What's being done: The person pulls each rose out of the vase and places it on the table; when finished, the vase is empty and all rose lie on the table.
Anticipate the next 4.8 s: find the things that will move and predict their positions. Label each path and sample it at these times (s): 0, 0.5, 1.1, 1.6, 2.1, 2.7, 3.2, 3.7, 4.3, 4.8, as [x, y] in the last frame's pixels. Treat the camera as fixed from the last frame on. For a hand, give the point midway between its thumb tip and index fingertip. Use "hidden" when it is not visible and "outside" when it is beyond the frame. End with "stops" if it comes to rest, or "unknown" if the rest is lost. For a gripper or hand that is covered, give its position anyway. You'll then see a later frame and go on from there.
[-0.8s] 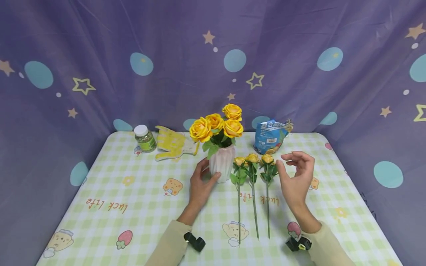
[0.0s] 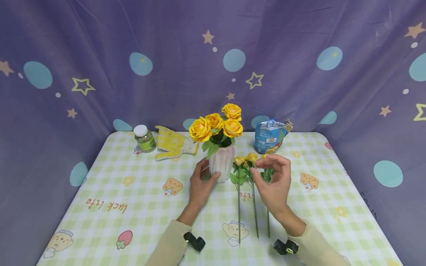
yellow rose: [232, 128] [232, 128] [232, 128] [232, 128] [232, 128] [231, 129] [231, 130] [235, 128] [242, 123] [252, 116]
right hand: [256, 161] [235, 156] [220, 146] [212, 142] [212, 141] [235, 140] [229, 133] [233, 132] [241, 128] [251, 121]

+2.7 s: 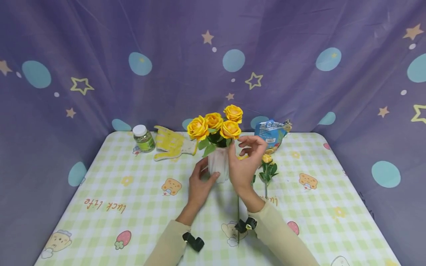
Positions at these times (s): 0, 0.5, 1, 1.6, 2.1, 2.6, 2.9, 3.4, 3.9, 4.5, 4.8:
yellow rose: [230, 129] [230, 130] [234, 128] [242, 123] [252, 117] [269, 112] [282, 111] [319, 105] [353, 102] [334, 109] [318, 115]
right hand: [235, 140] [229, 133] [233, 132] [240, 128] [250, 122] [265, 120] [275, 121] [305, 115] [335, 116] [326, 124] [316, 129]

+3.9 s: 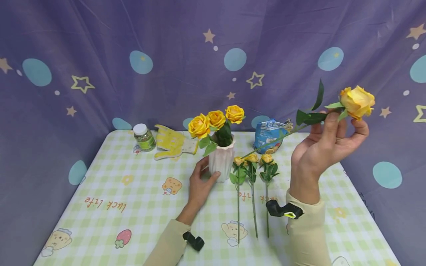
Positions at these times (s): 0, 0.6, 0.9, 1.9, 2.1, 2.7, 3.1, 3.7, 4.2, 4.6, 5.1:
yellow rose: [356, 102] [337, 109] [320, 114] [296, 144] [291, 150] [282, 157] stops
right hand: [338, 116] [328, 124] [317, 129] [297, 151] [293, 155] [284, 163] [281, 166] [287, 165] [290, 159] [284, 157] [269, 155]

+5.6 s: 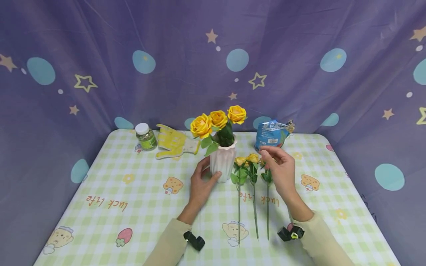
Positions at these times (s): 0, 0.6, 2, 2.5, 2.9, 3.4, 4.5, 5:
yellow rose: [237, 115] [237, 115] [236, 116] [238, 116] [239, 113] [239, 111] [249, 101] [264, 93]
right hand: [257, 149] [240, 140] [224, 132] [228, 129] [230, 125] [231, 124] [239, 117] [251, 110]

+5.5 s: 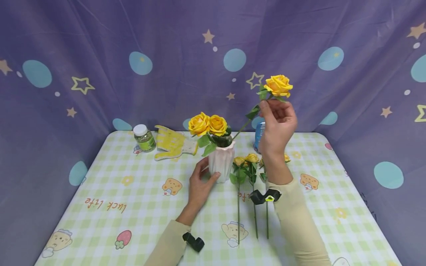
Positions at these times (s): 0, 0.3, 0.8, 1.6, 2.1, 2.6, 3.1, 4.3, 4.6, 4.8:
yellow rose: [278, 86] [286, 82] [306, 77] [331, 75] [324, 93] [317, 113] [304, 132] [296, 157] stops
right hand: [261, 102] [267, 99] [284, 93] [304, 93] [304, 109] [303, 128] [297, 144] [292, 168] stops

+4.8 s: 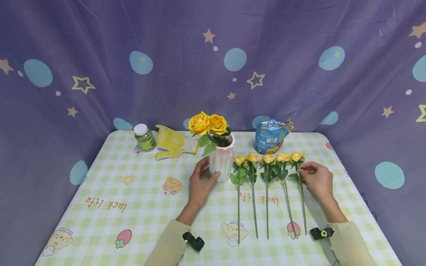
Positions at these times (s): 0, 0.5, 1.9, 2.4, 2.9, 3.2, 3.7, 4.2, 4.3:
right hand: [295, 168] [296, 165] [244, 156] [229, 147] [219, 143] [217, 140] [215, 137] stops

